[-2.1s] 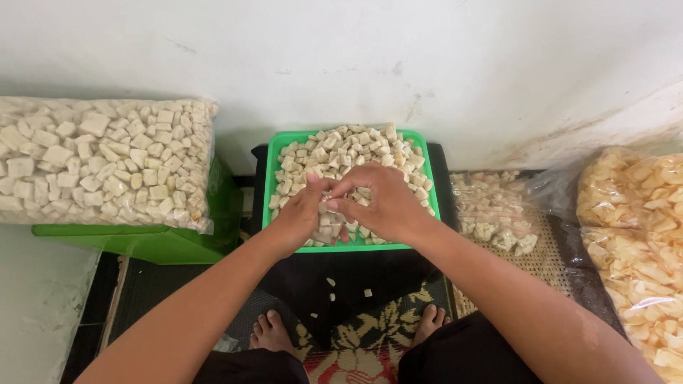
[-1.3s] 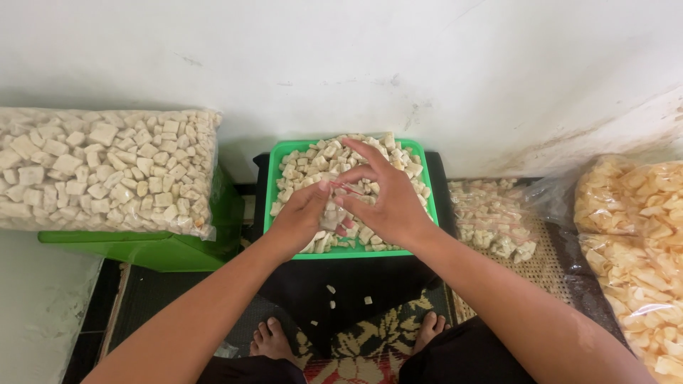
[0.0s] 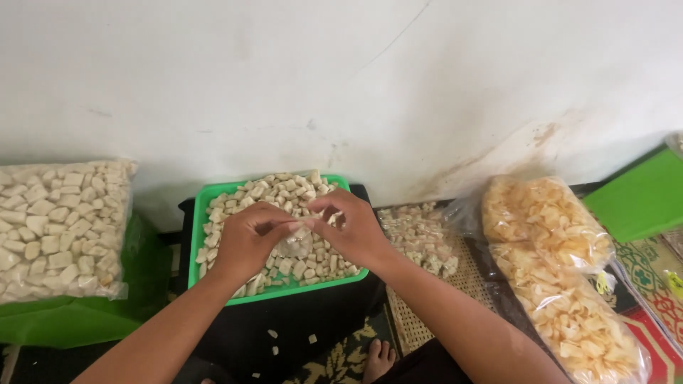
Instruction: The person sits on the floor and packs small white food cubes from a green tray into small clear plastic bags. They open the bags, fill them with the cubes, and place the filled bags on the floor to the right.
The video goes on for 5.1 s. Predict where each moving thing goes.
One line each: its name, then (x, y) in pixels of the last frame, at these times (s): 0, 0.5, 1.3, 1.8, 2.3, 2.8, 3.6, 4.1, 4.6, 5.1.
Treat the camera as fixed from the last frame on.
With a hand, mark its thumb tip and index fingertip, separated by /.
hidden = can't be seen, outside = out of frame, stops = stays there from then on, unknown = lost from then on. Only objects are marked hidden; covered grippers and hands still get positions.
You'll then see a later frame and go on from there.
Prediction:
small clear bag of white cubes: (298, 239) (304, 243) (278, 248) (278, 258) (281, 257) (286, 262) (283, 270) (279, 256) (282, 223) (458, 225)
left hand: (297, 223)/(299, 221) (296, 229)/(294, 233) (267, 232)/(264, 235) (276, 241)/(273, 246) (275, 247)/(278, 248) (275, 265)/(275, 266) (279, 266)/(275, 267) (272, 248)/(270, 251) (271, 216)/(267, 210) unknown
right hand: (306, 221)/(305, 207) (308, 221)/(316, 229) (289, 232)/(293, 235) (286, 241)/(283, 237) (291, 241)/(287, 237) (288, 248)/(283, 243) (290, 259)/(289, 260) (279, 271)/(279, 254) (271, 250)/(282, 206) (442, 233)/(462, 231)

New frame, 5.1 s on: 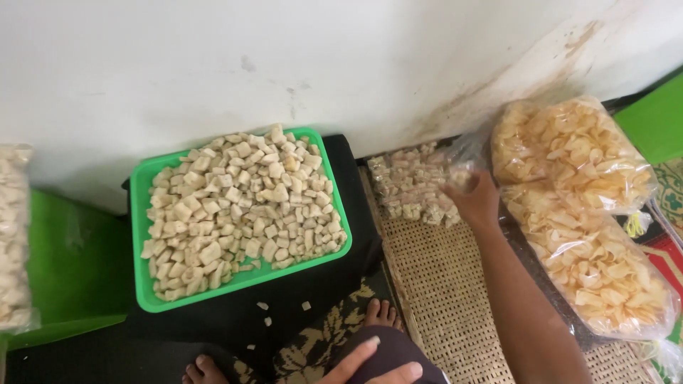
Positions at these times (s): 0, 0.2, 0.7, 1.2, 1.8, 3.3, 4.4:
small clear bag of white cubes: (461, 175) (459, 218) (405, 231) (404, 233) (356, 235) (352, 260) (331, 270)
right hand: (441, 187)/(466, 181) (444, 221)/(467, 222) (406, 239)/(411, 225) (403, 242)/(414, 230) (363, 241)/(370, 225) (407, 231)/(399, 234) (402, 230)/(408, 217)

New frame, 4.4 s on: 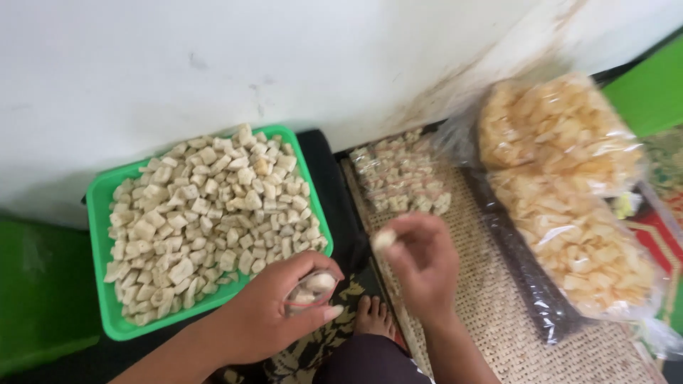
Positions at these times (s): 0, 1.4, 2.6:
small clear bag of white cubes: (311, 290) (192, 351) (85, 282)
left hand: (336, 302)/(347, 285) (156, 302)/(239, 321) (130, 285)/(99, 246)
right hand: (386, 241)/(391, 226) (205, 335)/(183, 306) (225, 267)/(224, 272)

